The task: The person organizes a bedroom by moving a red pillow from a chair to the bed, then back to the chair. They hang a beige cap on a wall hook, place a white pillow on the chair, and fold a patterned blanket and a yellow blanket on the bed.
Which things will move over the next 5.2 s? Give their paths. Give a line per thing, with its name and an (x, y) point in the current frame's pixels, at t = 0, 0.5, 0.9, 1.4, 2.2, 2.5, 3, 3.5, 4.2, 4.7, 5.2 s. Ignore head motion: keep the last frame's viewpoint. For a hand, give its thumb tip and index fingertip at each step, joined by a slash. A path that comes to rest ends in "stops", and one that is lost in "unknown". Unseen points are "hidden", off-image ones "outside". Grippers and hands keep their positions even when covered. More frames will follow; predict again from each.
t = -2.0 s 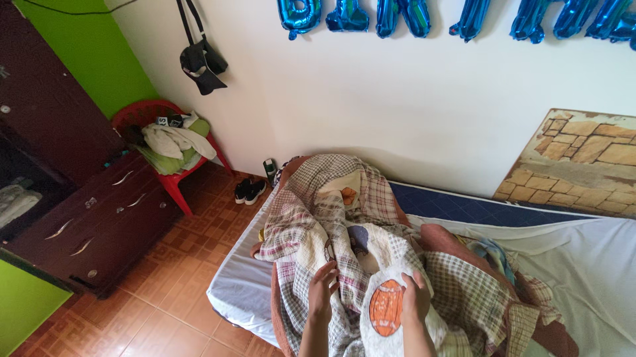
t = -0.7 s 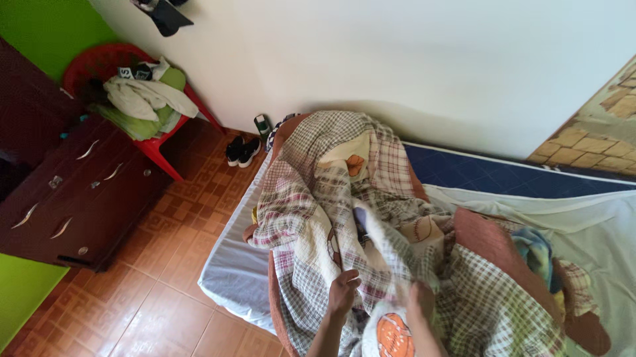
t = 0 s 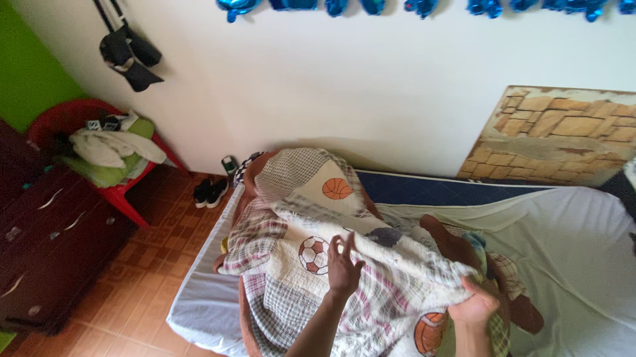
patterned plaid quilt with sports balls: (353, 263) (356, 263) (356, 261) (359, 260) (361, 262) (360, 262) (358, 260) (362, 256) (366, 258) (361, 257) (371, 277)
left hand: (361, 264)/(350, 236) (414, 286)/(410, 273) (370, 258)/(352, 265) (336, 277)/(335, 277) (316, 255)/(325, 248) (303, 263)/(314, 255) (306, 269)/(322, 263) (344, 272)/(340, 268) (341, 278)/(336, 277) (325, 278)/(318, 283) (325, 271)/(331, 275)
right hand: (470, 283)/(467, 269) (400, 287)/(415, 256) (411, 297)/(405, 292) (414, 321)/(407, 317) (402, 307)/(398, 297) (398, 303)/(389, 302) (387, 284)/(383, 278) (376, 298)/(377, 278) (393, 292)/(399, 291) (416, 284)/(419, 290) (451, 251)/(445, 247)

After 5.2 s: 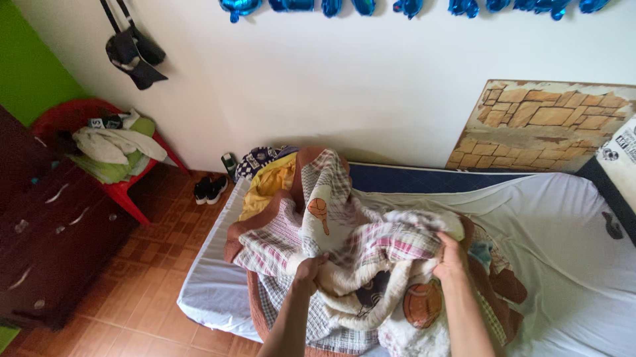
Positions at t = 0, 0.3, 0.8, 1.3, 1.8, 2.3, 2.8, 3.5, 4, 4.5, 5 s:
patterned plaid quilt with sports balls: (368, 258) (367, 257) (356, 240) (265, 297) outside outside outside hidden hidden hidden outside
left hand: (325, 254)/(331, 258) (298, 237)/(304, 224) (213, 251)/(211, 220) outside outside unknown
right hand: (439, 231)/(433, 228) (453, 218)/(451, 210) (417, 174)/(406, 163) (275, 213)/(260, 204) (49, 335)/(24, 335) outside outside unknown

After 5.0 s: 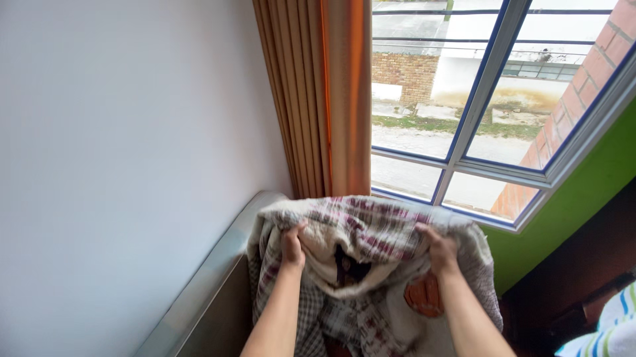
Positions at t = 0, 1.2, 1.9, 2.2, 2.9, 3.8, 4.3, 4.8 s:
patterned plaid quilt with sports balls: (370, 268) (386, 290) (386, 290) (386, 290) hidden hidden hidden hidden
left hand: (302, 222)/(307, 216) (314, 274)/(322, 267) outside outside unknown
right hand: (420, 226)/(420, 226) (467, 304)/(458, 288) outside unknown

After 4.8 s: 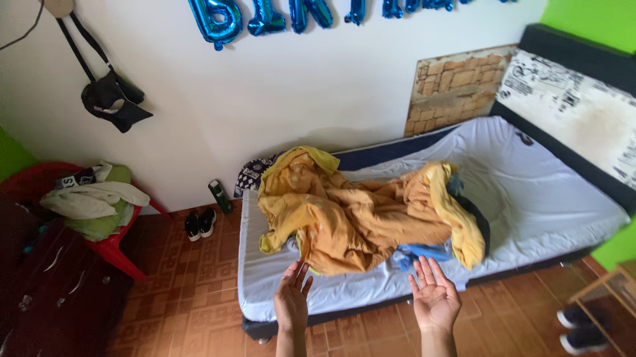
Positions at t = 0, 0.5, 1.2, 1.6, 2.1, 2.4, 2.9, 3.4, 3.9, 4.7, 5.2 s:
yellow blanket: (363, 213) (363, 213) (363, 213) (363, 213) (363, 218) (360, 213) (352, 188) (354, 198) (353, 209) (352, 216) (354, 215)
left hand: (288, 273)/(296, 263) (289, 242)/(296, 234) (291, 236)/(298, 234) (298, 253)/(300, 253) (310, 261)/(305, 260) (320, 243)/(320, 240) (324, 189)/(324, 189) (305, 188)/(307, 184) (347, 228)/(348, 220) (347, 247)/(351, 256) (321, 242)/(326, 237)
right hand: (447, 276)/(430, 258) (417, 230)/(405, 222) (380, 226)/(370, 221) (366, 231)/(358, 229) (358, 240)/(352, 238) (353, 250)/(346, 251) (377, 223)/(366, 233) (369, 208)/(367, 204) (365, 227)/(362, 220) (340, 245)/(344, 256) (338, 241)/(335, 237)

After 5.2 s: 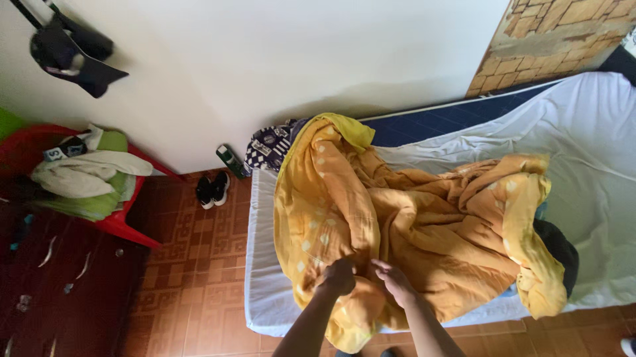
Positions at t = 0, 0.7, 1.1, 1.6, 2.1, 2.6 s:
yellow blanket: (397, 228) (396, 227) (393, 222) (408, 226) (408, 229) (409, 234)
left hand: (351, 276)/(358, 266) (368, 283)/(367, 267) (355, 257)/(358, 256) (362, 267)/(374, 260) (356, 219)/(372, 227) (396, 251)/(404, 243)
right hand: (374, 269)/(369, 258) (390, 274)/(387, 268) (392, 272)/(391, 267) (390, 236)/(384, 244) (409, 237)/(398, 235) (451, 262)/(447, 251)

